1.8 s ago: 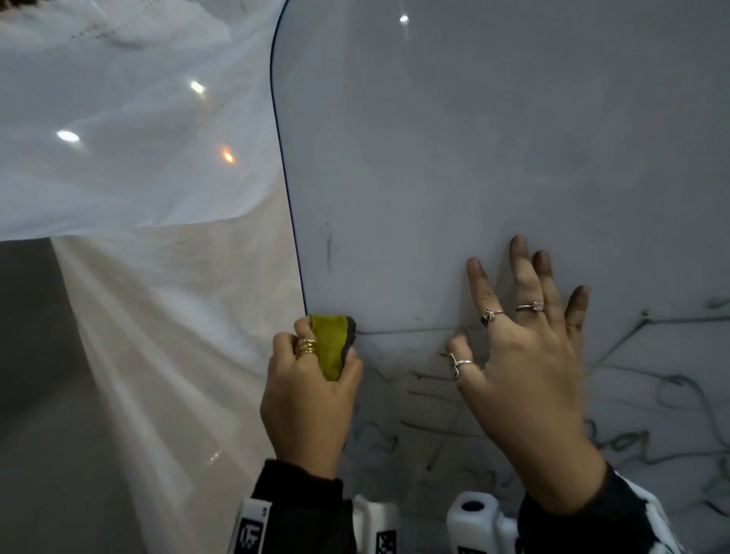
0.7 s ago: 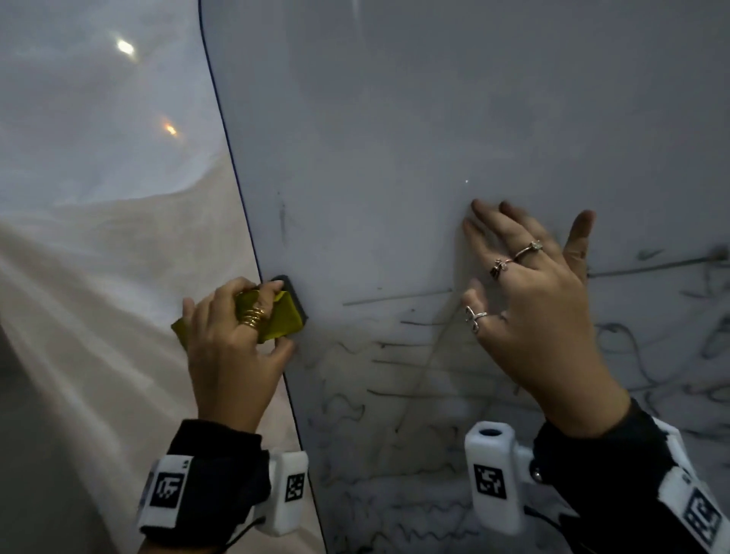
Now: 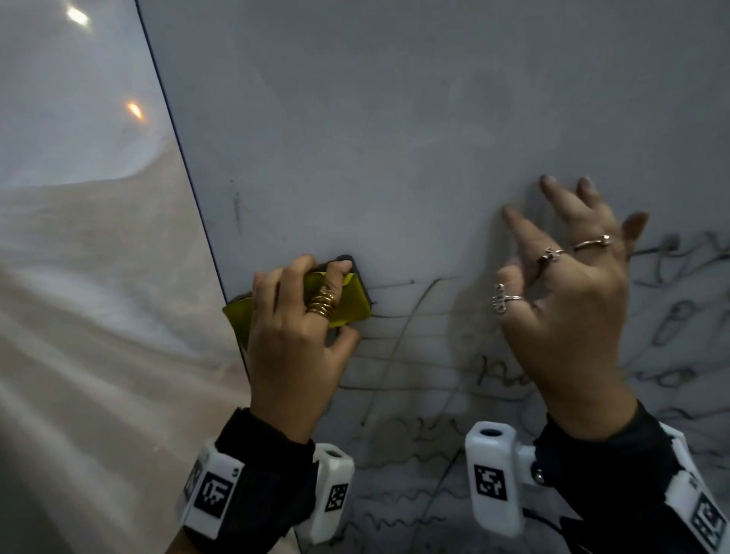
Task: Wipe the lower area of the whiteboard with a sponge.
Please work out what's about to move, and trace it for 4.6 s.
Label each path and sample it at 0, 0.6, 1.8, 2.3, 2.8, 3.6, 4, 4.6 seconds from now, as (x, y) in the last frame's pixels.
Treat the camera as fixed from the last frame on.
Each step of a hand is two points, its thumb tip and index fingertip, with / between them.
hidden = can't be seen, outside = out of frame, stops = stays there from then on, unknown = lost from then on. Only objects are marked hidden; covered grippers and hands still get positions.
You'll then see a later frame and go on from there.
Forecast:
yellow and black sponge: (299, 303) (371, 292) (526, 271) (596, 261) (702, 262) outside outside outside
left hand: (341, 319)/(336, 264) (380, 315)/(406, 247) (527, 301)/(579, 220) (592, 293)/(659, 212) (713, 303)/outside outside outside (713, 334)/(724, 238)
right hand: (515, 261)/(505, 213) (534, 268)/(523, 212) outside outside outside outside outside outside

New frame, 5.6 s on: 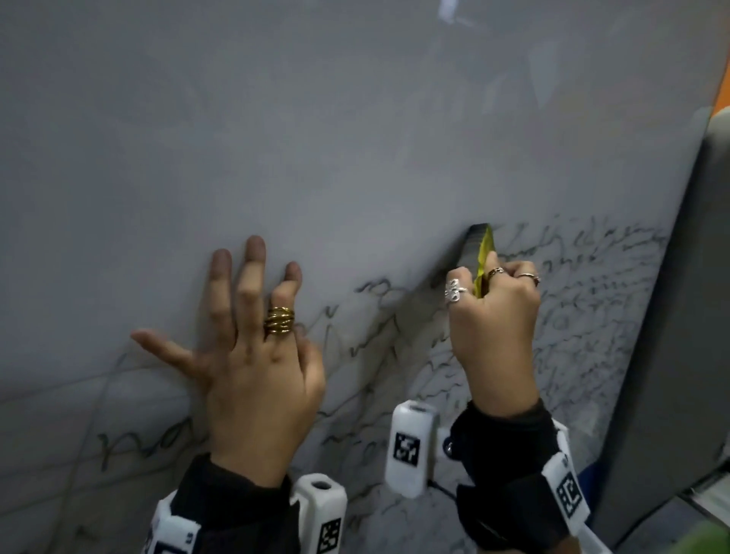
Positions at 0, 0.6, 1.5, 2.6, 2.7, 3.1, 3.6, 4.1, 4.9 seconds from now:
yellow and black sponge: (477, 265) (500, 260) (553, 249) (573, 244) (586, 243) (619, 243) (636, 242) (659, 241) (691, 235)
left hand: (298, 334)/(295, 273) (396, 304)/(391, 244) (437, 274)/(425, 234) (516, 272)/(502, 240) (542, 260)/(532, 224) (559, 260)/(549, 224) (565, 259)/(559, 223) (610, 256)/(603, 220) (599, 260)/(593, 220)
right hand: (459, 265)/(470, 265) (481, 281)/(495, 243) (531, 275)/(544, 237) (559, 267)/(569, 227) (573, 265)/(581, 225) (619, 260)/(601, 232) (635, 258)/(624, 224) (663, 255)/(644, 223) (682, 241)/(685, 256)

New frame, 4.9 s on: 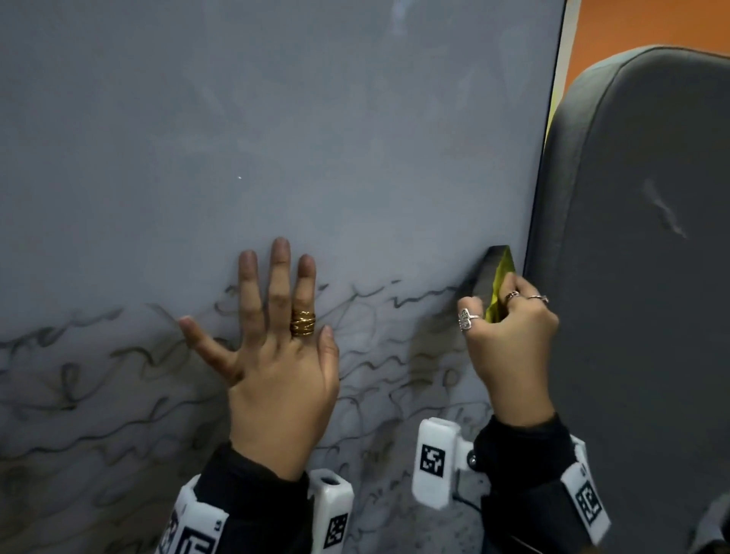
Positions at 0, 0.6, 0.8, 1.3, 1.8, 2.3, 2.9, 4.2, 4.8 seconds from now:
yellow and black sponge: (495, 284) (491, 301) (497, 304) (435, 314) (326, 321) (424, 334) (278, 361) outside outside
left hand: (322, 328)/(300, 259) (341, 332)/(302, 261) (337, 332)/(303, 262) (326, 345)/(302, 266) (134, 370)/(88, 276) (138, 378)/(90, 279) (23, 422)/(38, 297) outside outside
right hand: (474, 296)/(491, 322) (476, 319)/(490, 287) (477, 316)/(481, 317) (404, 332)/(436, 296) (268, 352)/(335, 304) (419, 322)/(430, 354) (238, 372)/(295, 358) outside/(3, 347) outside/(12, 366)

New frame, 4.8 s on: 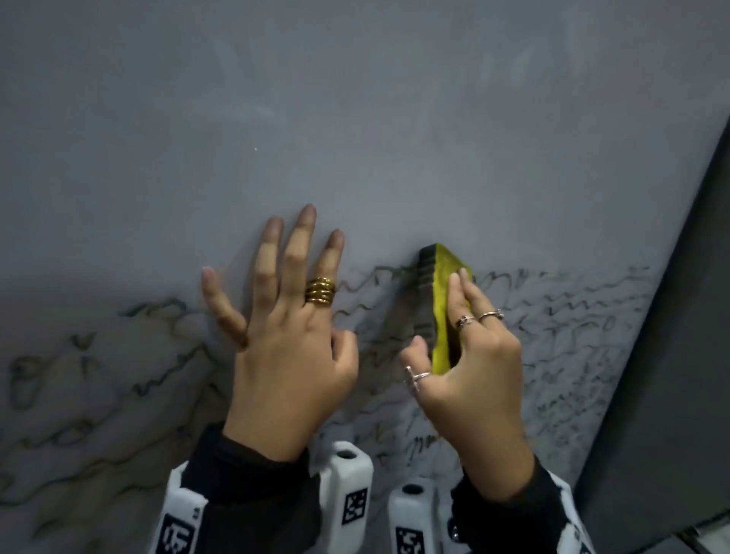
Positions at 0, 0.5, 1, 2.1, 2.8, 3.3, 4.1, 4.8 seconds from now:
yellow and black sponge: (443, 306) (395, 324) (356, 319) (330, 320) (247, 368) (206, 382) (210, 348) (79, 429)
left hand: (335, 335)/(338, 242) (287, 351)/(302, 249) (209, 330)/(196, 254) (212, 367)/(206, 275) (127, 387)/(157, 287) (112, 403)/(157, 291) outside/(0, 294) outside
right hand: (413, 341)/(445, 276) (360, 371)/(393, 289) (313, 358)/(363, 300) (278, 364)/(350, 292) (206, 429)/(260, 322) (161, 451)/(227, 336) (137, 404)/(235, 312) (11, 508)/(112, 374)

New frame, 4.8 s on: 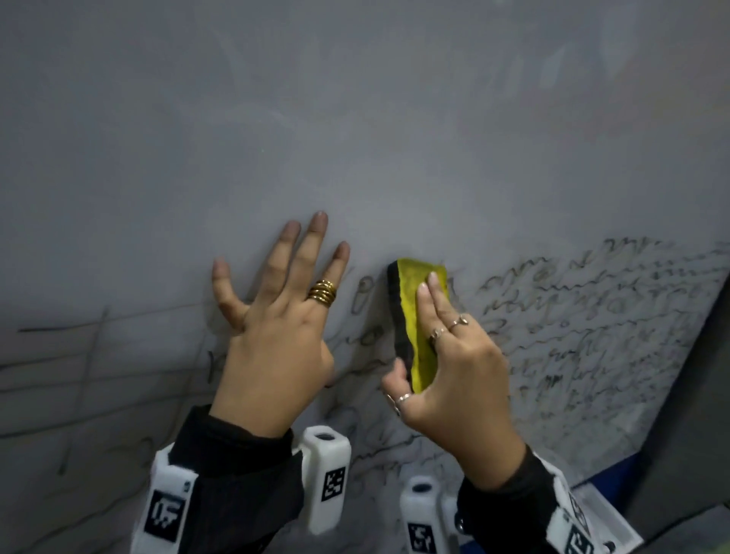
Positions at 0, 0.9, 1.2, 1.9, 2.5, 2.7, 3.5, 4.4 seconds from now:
yellow and black sponge: (416, 322) (461, 291) (473, 291) (375, 344) (391, 334) (347, 324) (362, 316) (357, 320)
left hand: (301, 342)/(338, 256) (276, 356)/(306, 255) (284, 358)/(308, 255) (266, 362)/(304, 262) (269, 360)/(304, 257) (250, 359)/(265, 253) (223, 363)/(257, 259) (213, 370)/(239, 267)
right hand: (396, 364)/(417, 291) (431, 328)/(458, 272) (447, 323)/(472, 265) (364, 402)/(368, 321) (372, 385)/(375, 311) (332, 386)/(337, 302) (387, 357)/(354, 312) (372, 337)/(344, 320)

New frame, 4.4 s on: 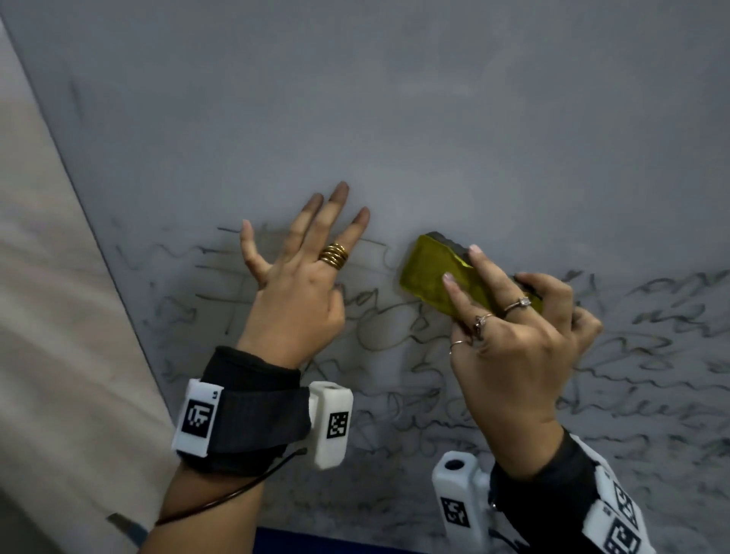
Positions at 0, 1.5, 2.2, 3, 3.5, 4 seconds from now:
yellow and black sponge: (462, 281) (353, 268) (208, 251) (203, 249) (188, 250) (236, 254)
left hand: (329, 290)/(364, 208) (143, 275)/(111, 244) (132, 266)/(110, 243) (96, 264)/(133, 244) (42, 270)/(115, 250) (39, 269)/(115, 249)
right hand: (474, 302)/(448, 277) (356, 298)/(335, 254) (198, 270)/(188, 255) (193, 264)/(180, 251) (186, 273)/(163, 248) (243, 280)/(210, 247)

